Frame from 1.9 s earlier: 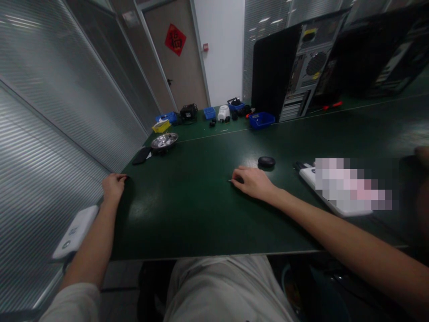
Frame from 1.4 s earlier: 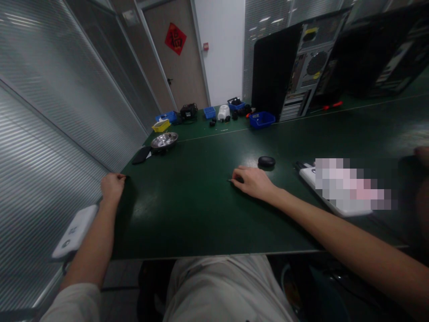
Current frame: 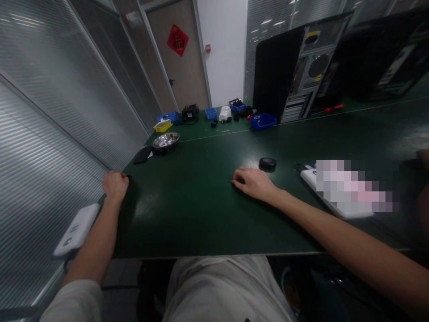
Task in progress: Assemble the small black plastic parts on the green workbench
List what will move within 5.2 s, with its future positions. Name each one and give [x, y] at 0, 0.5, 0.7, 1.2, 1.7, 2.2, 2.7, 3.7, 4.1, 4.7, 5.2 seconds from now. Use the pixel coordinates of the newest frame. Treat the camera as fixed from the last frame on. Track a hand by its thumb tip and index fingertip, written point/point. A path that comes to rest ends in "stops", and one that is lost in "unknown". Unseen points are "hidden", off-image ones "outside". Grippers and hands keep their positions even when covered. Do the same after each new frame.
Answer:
small metal-tipped hand tool: [233, 182] [233, 181] [233, 181] [233, 181] [233, 182] [233, 181] [233, 181] [227, 188] [226, 189] [223, 191] [225, 187]
small black plastic part: hidden hidden [131, 175] [131, 176] [131, 176] [131, 176] [131, 175] [220, 189] [220, 190] [220, 194] [221, 190]
left hand: [127, 176]/[125, 178] [129, 176]/[130, 176] [130, 175]/[129, 177] [129, 175]/[129, 176] [130, 175]/[129, 176] [130, 175]/[129, 177] [131, 175]/[130, 176] [218, 192]/[221, 187] [217, 193]/[220, 189] [219, 197]/[221, 192] [219, 196]/[225, 186]
right hand: [235, 182]/[236, 182] [235, 183]/[236, 182] [235, 182]/[236, 182] [235, 182]/[236, 182] [235, 182]/[237, 182] [235, 182]/[237, 182] [235, 182]/[236, 182] [229, 189]/[232, 189] [228, 190]/[230, 190] [224, 192]/[226, 192] [227, 188]/[228, 188]

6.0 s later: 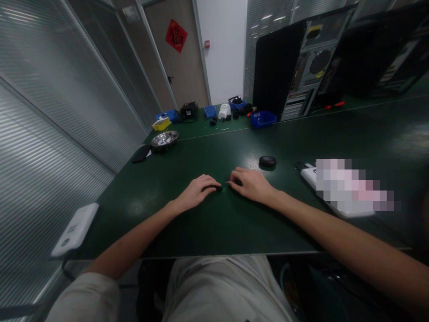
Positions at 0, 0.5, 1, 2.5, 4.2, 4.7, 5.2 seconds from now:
small black plastic part: [219, 188] [217, 195] [223, 189] [216, 188] [135, 175] stops
left hand: [216, 189]/[222, 187] [214, 195]/[221, 194] [227, 192]/[225, 191] [213, 190]/[220, 189] [132, 176]/[134, 173] stops

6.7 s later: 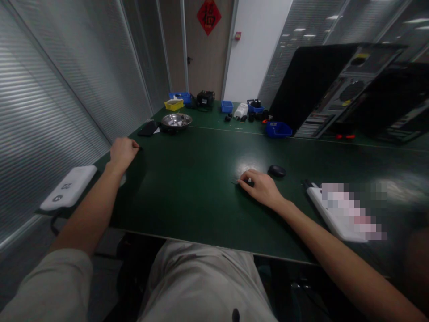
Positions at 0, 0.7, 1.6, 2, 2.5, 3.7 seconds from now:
small metal-tipped hand tool: [239, 182] [232, 186] [231, 185] [229, 187] [228, 185] [238, 181]
small black plastic part: [159, 157] [224, 187] stops
right hand: [240, 182]/[242, 182] [233, 188]/[234, 188] [232, 187]/[234, 188] [230, 188]/[231, 188] [229, 186]/[229, 187] [239, 183]/[240, 183]

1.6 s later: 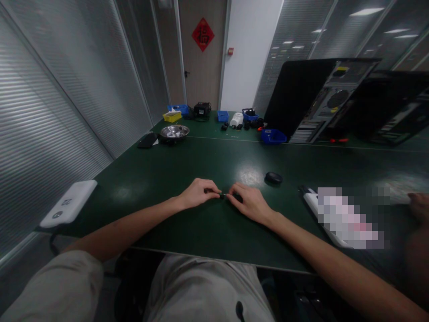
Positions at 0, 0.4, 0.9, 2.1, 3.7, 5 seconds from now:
small black plastic part: [222, 196] [223, 197] [222, 196] [221, 198] hidden [140, 159]
right hand: [229, 197]/[231, 198] [227, 198]/[229, 198] [226, 196]/[227, 197] [236, 192]/[238, 192] stops

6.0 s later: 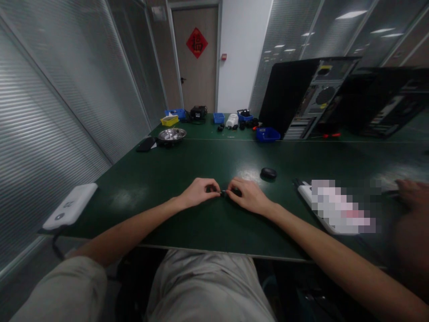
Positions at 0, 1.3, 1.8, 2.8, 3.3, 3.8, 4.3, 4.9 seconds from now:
small black plastic part: [223, 193] [221, 194] [221, 193] [217, 190] [223, 191] [155, 162] [135, 165] [135, 164]
left hand: [221, 196]/[222, 193] [218, 195]/[222, 193] [219, 194]/[224, 191] [215, 195]/[223, 188] [221, 195]/[226, 192] [154, 166]/[155, 161] [133, 167]/[134, 164] [132, 165]/[134, 162]

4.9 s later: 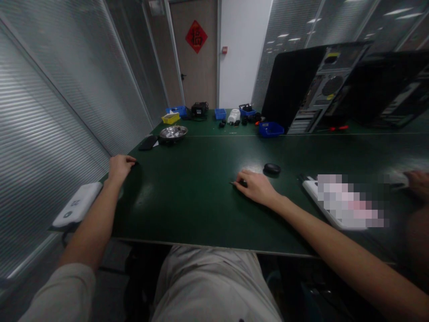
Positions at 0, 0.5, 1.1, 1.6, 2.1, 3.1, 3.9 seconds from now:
small metal-tipped hand tool: [235, 182] [235, 183] [234, 183] [229, 188] [229, 188] [226, 187] [233, 184]
small black plastic part: hidden hidden [187, 165] [223, 189] [223, 189] [223, 188] [216, 188]
left hand: [134, 164]/[136, 161] [134, 164]/[135, 163] [185, 167]/[185, 166] [221, 191]/[222, 186] [220, 190]/[223, 188] [223, 191]/[225, 187] [214, 191]/[222, 186]
right hand: [236, 184]/[239, 184] [236, 184]/[239, 184] [236, 184]/[237, 184] [231, 189]/[233, 189] [231, 190]/[232, 189] [227, 188]/[228, 188] [235, 186]/[237, 185]

